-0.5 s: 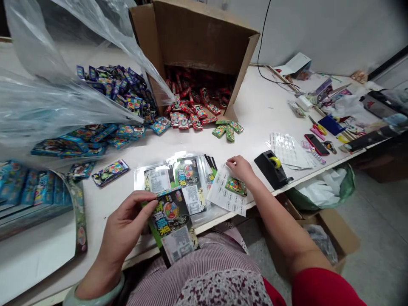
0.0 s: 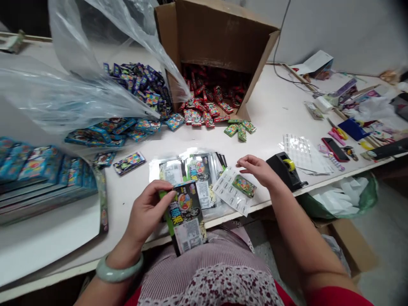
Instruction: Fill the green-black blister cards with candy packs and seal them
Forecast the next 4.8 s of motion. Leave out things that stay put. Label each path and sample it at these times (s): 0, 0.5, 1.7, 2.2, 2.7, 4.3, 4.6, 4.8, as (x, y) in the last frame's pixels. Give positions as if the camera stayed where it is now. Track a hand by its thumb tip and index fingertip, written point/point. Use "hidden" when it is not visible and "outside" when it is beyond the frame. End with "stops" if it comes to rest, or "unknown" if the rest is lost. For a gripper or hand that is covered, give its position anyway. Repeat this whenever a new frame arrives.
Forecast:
green-black blister card: (186, 218) (182, 220) outside outside hidden hidden hidden hidden
stack of filled candy blister cards: (43, 180) (43, 180) (43, 180) outside outside outside outside outside
left hand: (174, 191)/(172, 188) (173, 192)/(173, 193) outside outside outside outside outside outside
right hand: (238, 163)/(240, 167) (179, 184)/(185, 187) (43, 202)/(74, 190) outside outside/(27, 164) outside/(1, 186) outside outside/(0, 203)

